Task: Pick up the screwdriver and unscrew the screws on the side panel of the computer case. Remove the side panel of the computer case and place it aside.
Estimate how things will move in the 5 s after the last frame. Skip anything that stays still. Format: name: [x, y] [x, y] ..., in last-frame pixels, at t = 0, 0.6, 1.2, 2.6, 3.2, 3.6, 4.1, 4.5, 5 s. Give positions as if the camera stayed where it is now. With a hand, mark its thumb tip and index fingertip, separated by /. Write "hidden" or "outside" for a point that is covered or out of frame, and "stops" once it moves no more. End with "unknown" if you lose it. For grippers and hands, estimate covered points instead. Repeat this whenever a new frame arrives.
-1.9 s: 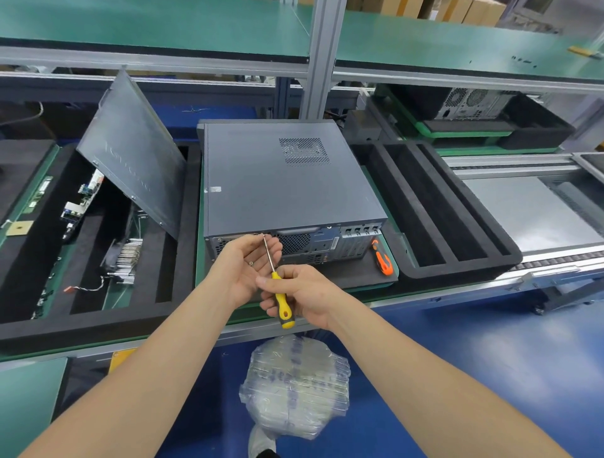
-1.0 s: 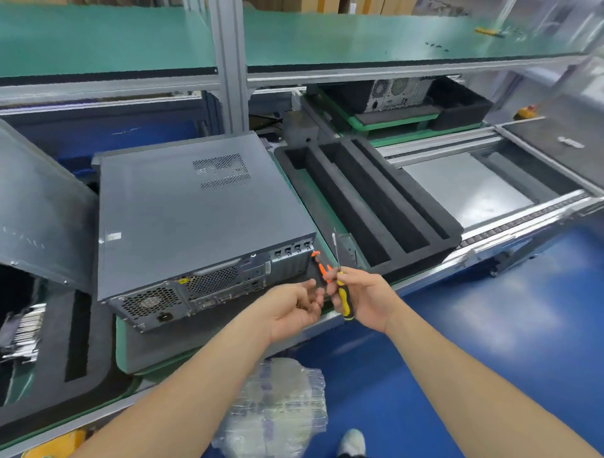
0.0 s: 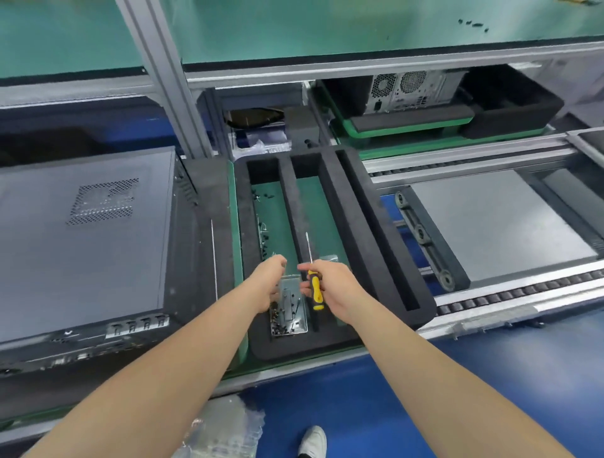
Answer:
yellow-handled screwdriver: [315, 281] [235, 308] [240, 306] stops
dark gray vented side panel: [75, 241] [75, 241] [75, 241] [72, 241] [74, 203] [162, 140] [330, 98] [383, 100] [374, 136]
left hand: [286, 265]/[290, 272] [209, 254]/[203, 259] [211, 247]/[218, 240] [33, 304]/[60, 251] outside/[16, 214] [56, 156]/[111, 145] [336, 32]/[344, 62] outside/[381, 46] [374, 65]/[376, 98]
right hand: [306, 269]/[299, 269] [226, 290]/[236, 290] [229, 275]/[230, 274] outside outside outside [334, 14]/[332, 25] outside [370, 55]/[384, 69]

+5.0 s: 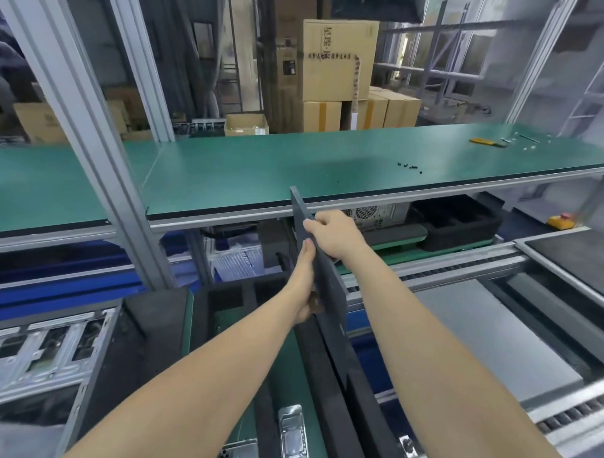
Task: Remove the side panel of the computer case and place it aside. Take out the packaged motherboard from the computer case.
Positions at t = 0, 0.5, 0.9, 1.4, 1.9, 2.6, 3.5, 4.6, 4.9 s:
dark gray vented side panel: [326, 279] [310, 298] stops
left hand: [312, 234]/[322, 250] [301, 281]/[304, 272] [210, 302]/[226, 294] outside outside outside outside unknown
right hand: [309, 222]/[321, 236] [286, 258]/[297, 268] [204, 267]/[215, 258] outside outside/[9, 441] outside outside unknown

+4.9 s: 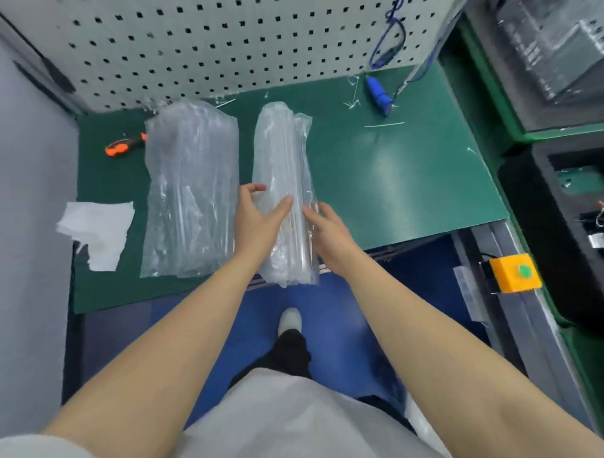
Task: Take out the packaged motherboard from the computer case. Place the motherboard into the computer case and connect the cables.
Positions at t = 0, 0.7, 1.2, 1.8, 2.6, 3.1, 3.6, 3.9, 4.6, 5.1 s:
left hand: [289, 197]/[266, 189] [402, 222]/[399, 218] outside outside outside outside outside outside outside outside
right hand: [302, 209]/[308, 205] [403, 228]/[400, 219] outside outside outside outside outside outside outside outside

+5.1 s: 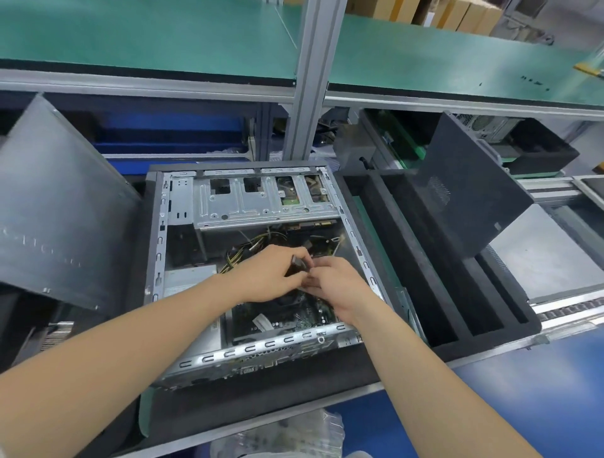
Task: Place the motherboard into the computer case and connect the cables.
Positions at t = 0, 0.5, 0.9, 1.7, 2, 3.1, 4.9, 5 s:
black cable bundle with connectors: [302, 265] [306, 272] [307, 272] [314, 277] [315, 280] [316, 280] [313, 277] [313, 276]
left hand: [307, 275]/[311, 269] [293, 261]/[310, 257] [289, 268]/[303, 257] [307, 271]/[305, 275] [317, 289]/[299, 280] [317, 294]/[300, 278] [309, 287]/[296, 274] [311, 288]/[303, 275]
right hand: [309, 273]/[302, 267] [318, 290]/[314, 278] [321, 286]/[310, 273] [316, 267]/[319, 263] [321, 261]/[312, 256] [320, 253]/[313, 254] [322, 265]/[322, 265] [321, 258]/[319, 257]

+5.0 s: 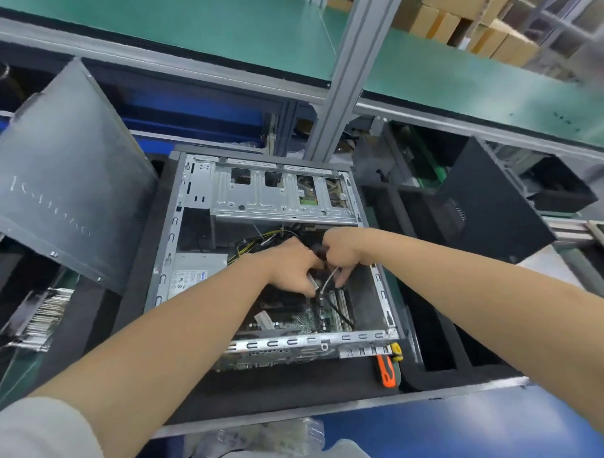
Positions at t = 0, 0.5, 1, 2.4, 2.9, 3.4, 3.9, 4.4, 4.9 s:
black cable bundle with connectors: [322, 280] [328, 281] [330, 292] [329, 288] [317, 280] [324, 283] [324, 267] [324, 263] [321, 260]
left hand: [318, 292]/[311, 278] [333, 281]/[316, 276] [337, 285]/[319, 277] [312, 292]/[322, 273] [329, 257]/[329, 260] [325, 264]/[327, 259] [320, 259]/[321, 252] [317, 263]/[315, 266] [311, 263]/[315, 261]
right hand: [332, 264]/[330, 262] [339, 263]/[337, 259] [352, 306]/[347, 308] [353, 306]/[344, 309] [312, 290]/[323, 296] [330, 272]/[326, 274] [346, 254]/[335, 253] [337, 250]/[332, 250] [336, 249]/[331, 246]

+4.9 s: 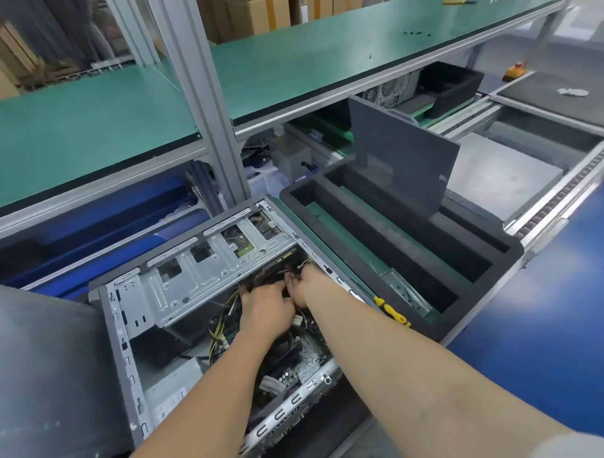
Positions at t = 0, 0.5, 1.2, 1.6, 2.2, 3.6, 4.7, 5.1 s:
black cable bundle with connectors: [290, 288] [287, 292] [291, 294] [288, 289] [299, 282] [305, 279] stops
left hand: [281, 298]/[286, 292] [283, 298]/[288, 290] [278, 298]/[284, 302] [282, 307]/[274, 303] [294, 275]/[291, 279] [301, 263]/[299, 280] [302, 262]/[299, 278] [303, 261]/[298, 275]
right hand: [297, 269]/[290, 270] [298, 271]/[294, 269] [301, 282]/[292, 281] [288, 296]/[296, 295] [287, 314]/[300, 276] stops

